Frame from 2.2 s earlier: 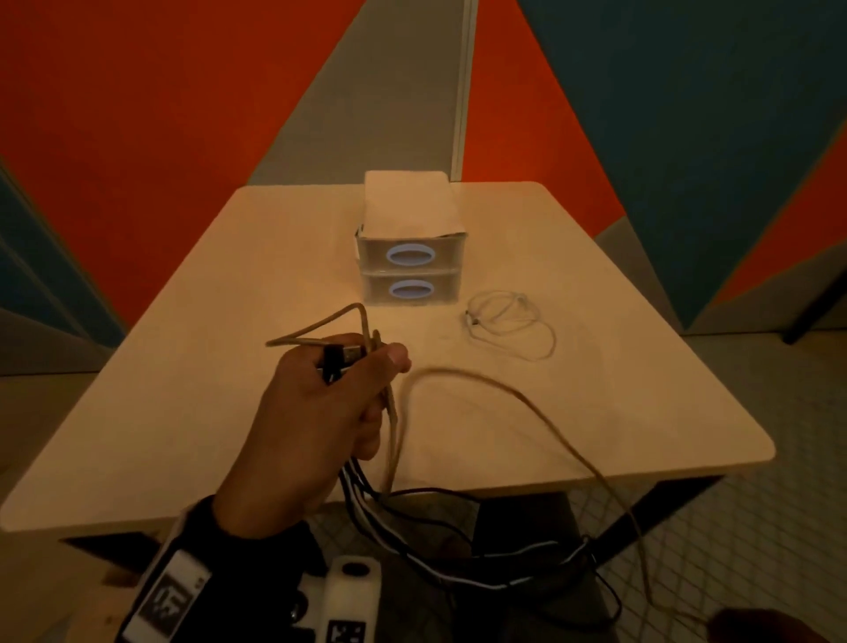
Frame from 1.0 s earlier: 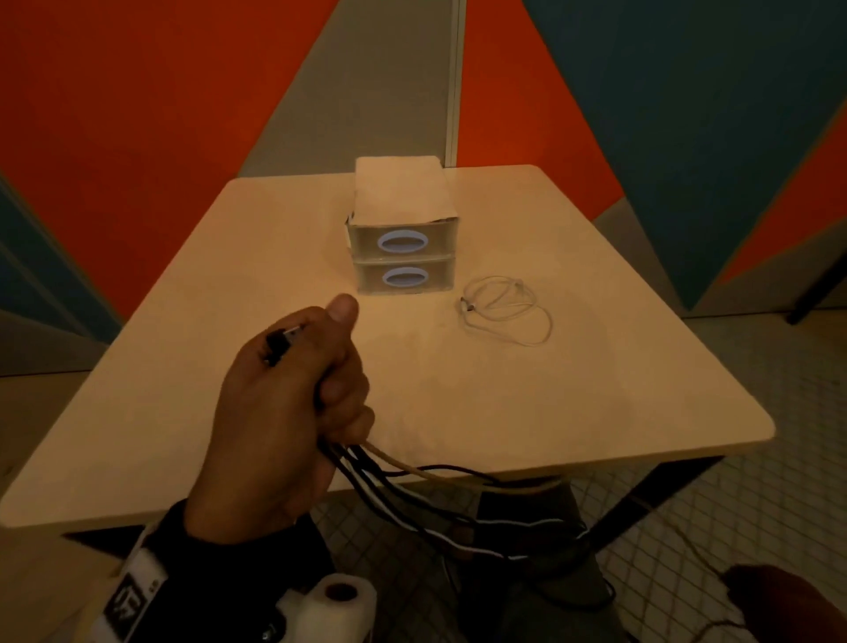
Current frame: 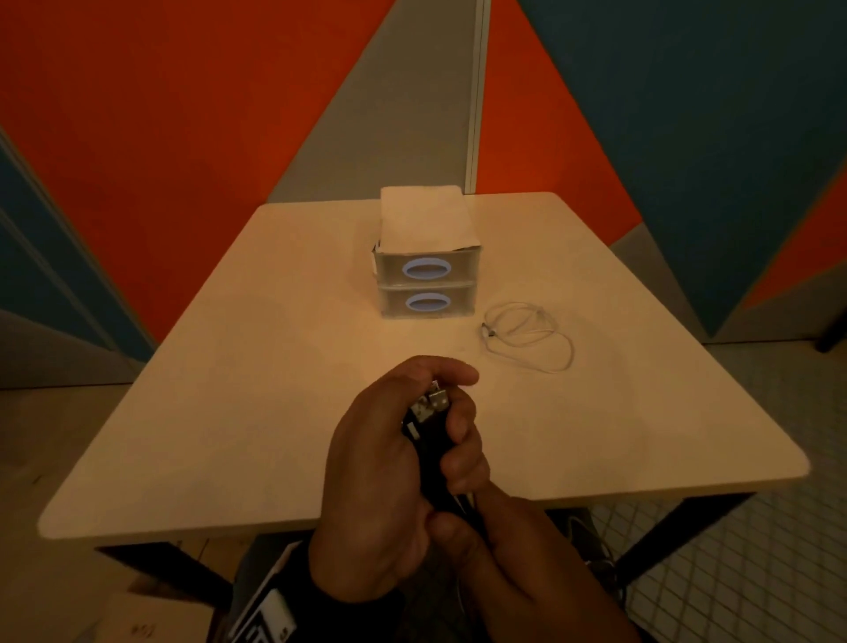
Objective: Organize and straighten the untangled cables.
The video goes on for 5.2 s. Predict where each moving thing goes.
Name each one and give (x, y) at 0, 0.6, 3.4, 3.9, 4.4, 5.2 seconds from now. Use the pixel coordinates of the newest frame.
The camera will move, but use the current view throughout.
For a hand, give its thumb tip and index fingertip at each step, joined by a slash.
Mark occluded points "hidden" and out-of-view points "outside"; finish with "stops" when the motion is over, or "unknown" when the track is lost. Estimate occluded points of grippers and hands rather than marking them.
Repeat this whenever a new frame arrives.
bundle of black, white and beige cables: (439, 464) (453, 423) hidden hidden hidden (405, 501)
thin white USB cable: (525, 334) (525, 334) (525, 334) (525, 334) (525, 334) (487, 359)
right hand: (432, 523)/(407, 479) (466, 479)/(421, 463) unknown

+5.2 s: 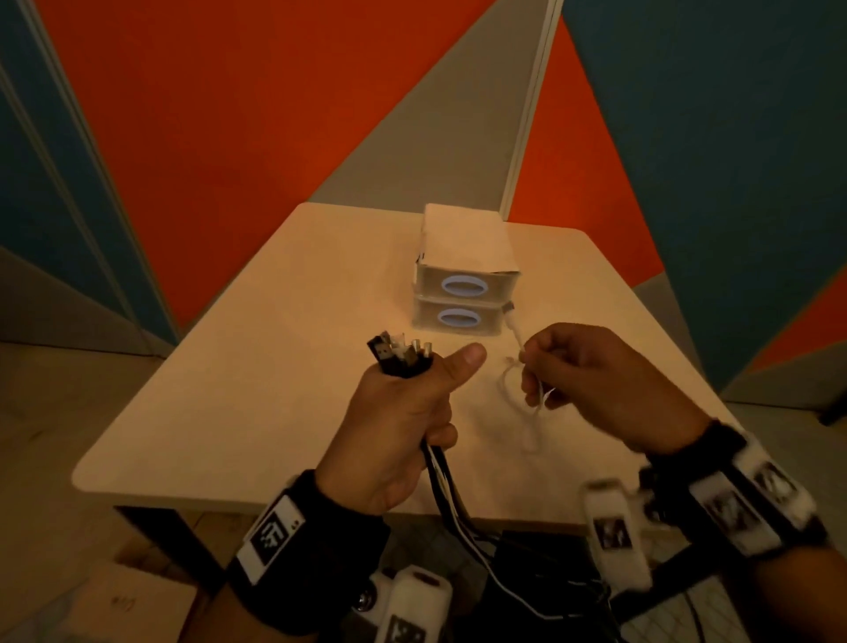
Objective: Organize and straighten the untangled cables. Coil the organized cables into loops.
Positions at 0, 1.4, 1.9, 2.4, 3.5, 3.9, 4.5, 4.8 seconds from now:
bundle of black, white and beige cables: (447, 497) (428, 450) hidden hidden hidden hidden hidden (554, 438)
thin white USB cable: (527, 378) (580, 554) hidden hidden hidden hidden hidden hidden
left hand: (481, 359)/(426, 377) (292, 231)/(274, 274) unknown
right hand: (527, 354)/(522, 372) (589, 573)/(583, 582) unknown

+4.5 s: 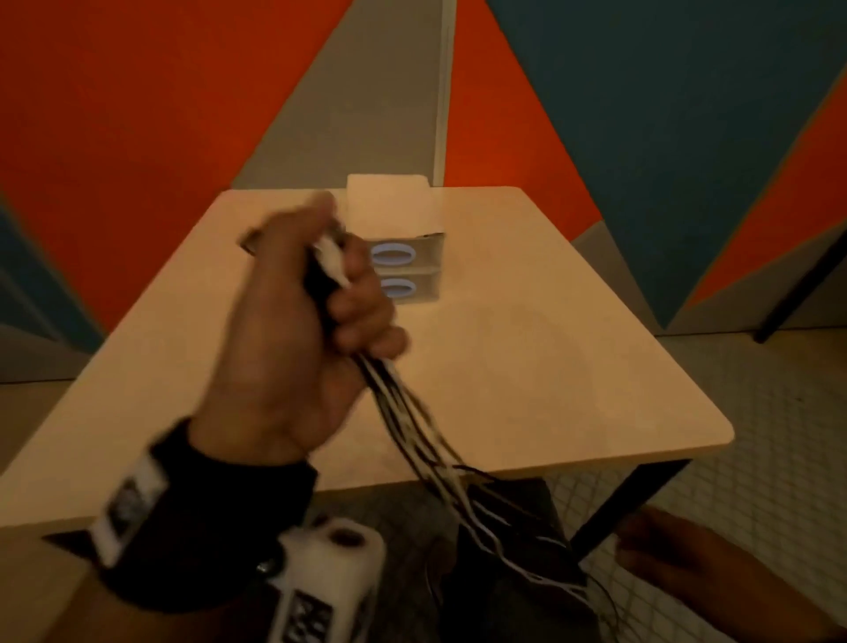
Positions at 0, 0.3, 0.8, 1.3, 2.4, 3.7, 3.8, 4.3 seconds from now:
bundle of black, white and beige cables: hidden (447, 388) (387, 345) (377, 341) (412, 345) (397, 335) (398, 332) (406, 330)

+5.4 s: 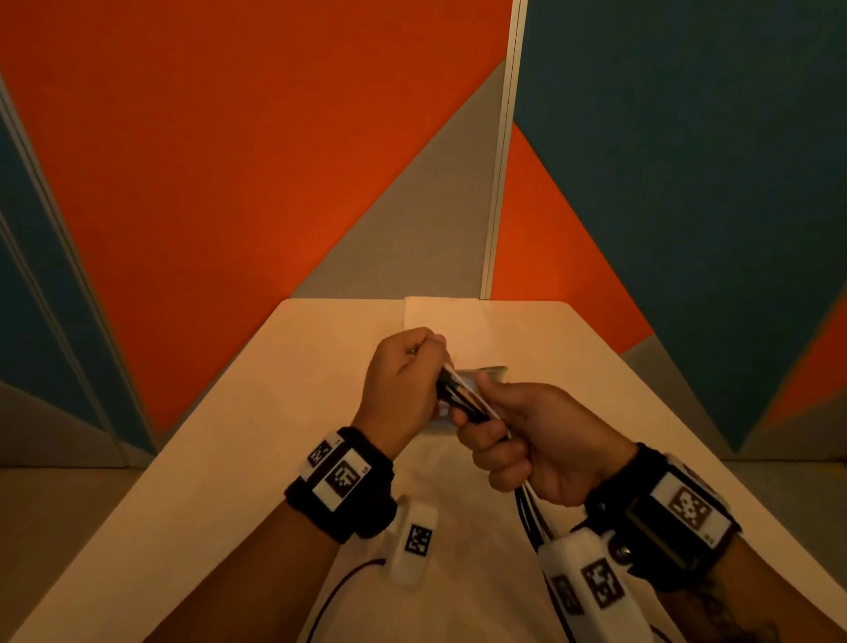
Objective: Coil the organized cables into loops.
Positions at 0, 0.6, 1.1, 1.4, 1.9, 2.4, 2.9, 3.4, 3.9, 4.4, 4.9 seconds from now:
bundle of black, white and beige cables: (466, 400) (439, 415) (465, 448) (454, 438) (460, 421) (449, 389) (435, 402) (433, 419) (418, 416) (432, 417) (446, 420)
left hand: (440, 341)/(437, 374) (435, 362)/(418, 390) (472, 464)/(479, 410) (449, 431)/(467, 428) (480, 448)/(467, 439) (428, 359)/(445, 392) (469, 387)/(446, 410) (432, 372)/(435, 394) (423, 354)/(424, 390) (443, 371)/(429, 403) (453, 372)/(456, 408)
right hand: (469, 373)/(460, 417) (438, 403)/(443, 429) (449, 427)/(467, 447) (455, 423)/(470, 449) (476, 410)/(469, 436) (457, 387)/(456, 425) (434, 417)/(456, 461) (439, 412)/(441, 452) (424, 424)/(436, 464) (422, 423)/(412, 405) (429, 429)/(429, 424)

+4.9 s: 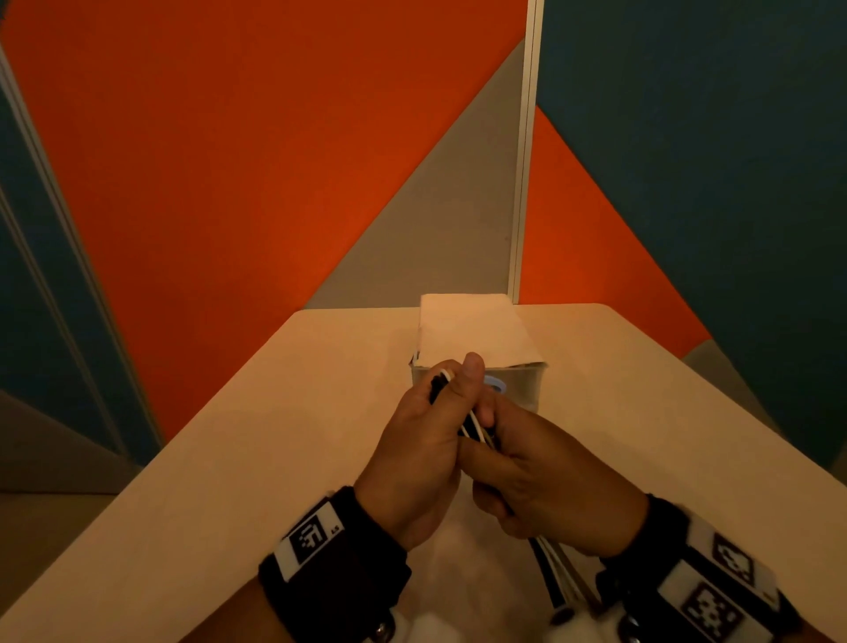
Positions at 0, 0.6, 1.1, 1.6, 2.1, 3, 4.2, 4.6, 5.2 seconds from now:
bundle of black, white and beige cables: (470, 424) (481, 426) (479, 410) (474, 437) (496, 520) (456, 438) (453, 429) (434, 417) (447, 427)
left hand: (476, 357)/(483, 409) (492, 364)/(498, 399) (487, 422)/(489, 400) (477, 512)/(493, 391) (511, 494)/(571, 420) (471, 494)/(454, 458) (445, 382)/(433, 402) (426, 356)/(437, 370) (443, 363)/(451, 396)
right hand: (447, 437)/(448, 429) (449, 446)/(439, 419) (455, 449)/(462, 467) (450, 480)/(469, 490) (481, 551)/(486, 549) (476, 434)/(461, 463) (462, 428)/(451, 469) (450, 438)/(454, 482) (449, 456)/(428, 440)

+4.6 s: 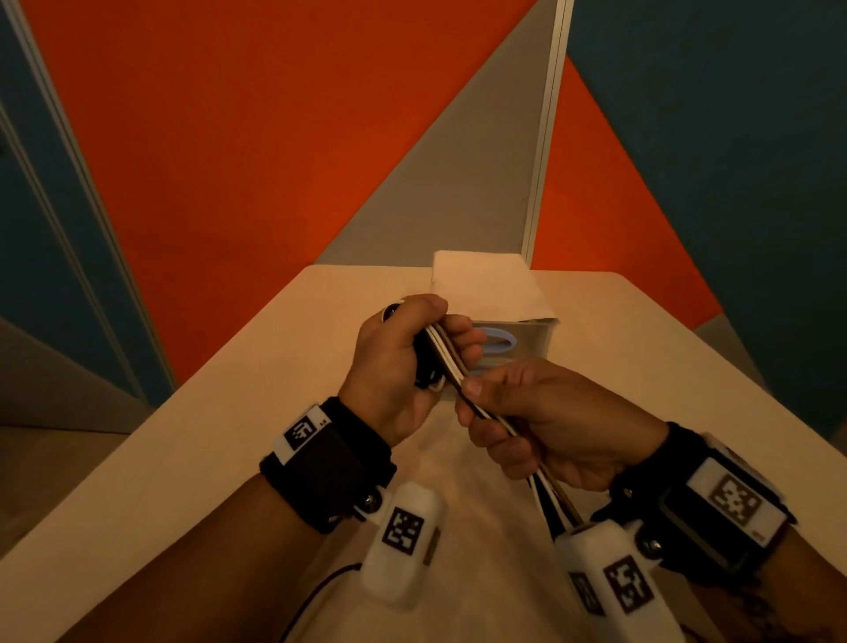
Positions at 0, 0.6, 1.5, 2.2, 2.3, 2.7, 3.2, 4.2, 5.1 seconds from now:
bundle of black, white and beige cables: (447, 361) (460, 371) (481, 354) (579, 507) (578, 505) (466, 392) (461, 350) (447, 343) (434, 369)
left hand: (441, 303)/(452, 316) (459, 311)/(465, 341) (526, 341)/(518, 351) (520, 446)/(563, 358) (507, 443)/(545, 351) (477, 418)/(468, 404) (475, 387)/(467, 368) (476, 359)/(460, 369) (451, 314)/(439, 336)
right hand: (462, 379)/(465, 419) (459, 398)/(440, 383) (479, 394)/(451, 367) (482, 462)/(485, 472) (493, 467)/(486, 462) (484, 389)/(493, 410) (487, 361)/(480, 400) (463, 386)/(461, 433) (449, 379)/(449, 430)

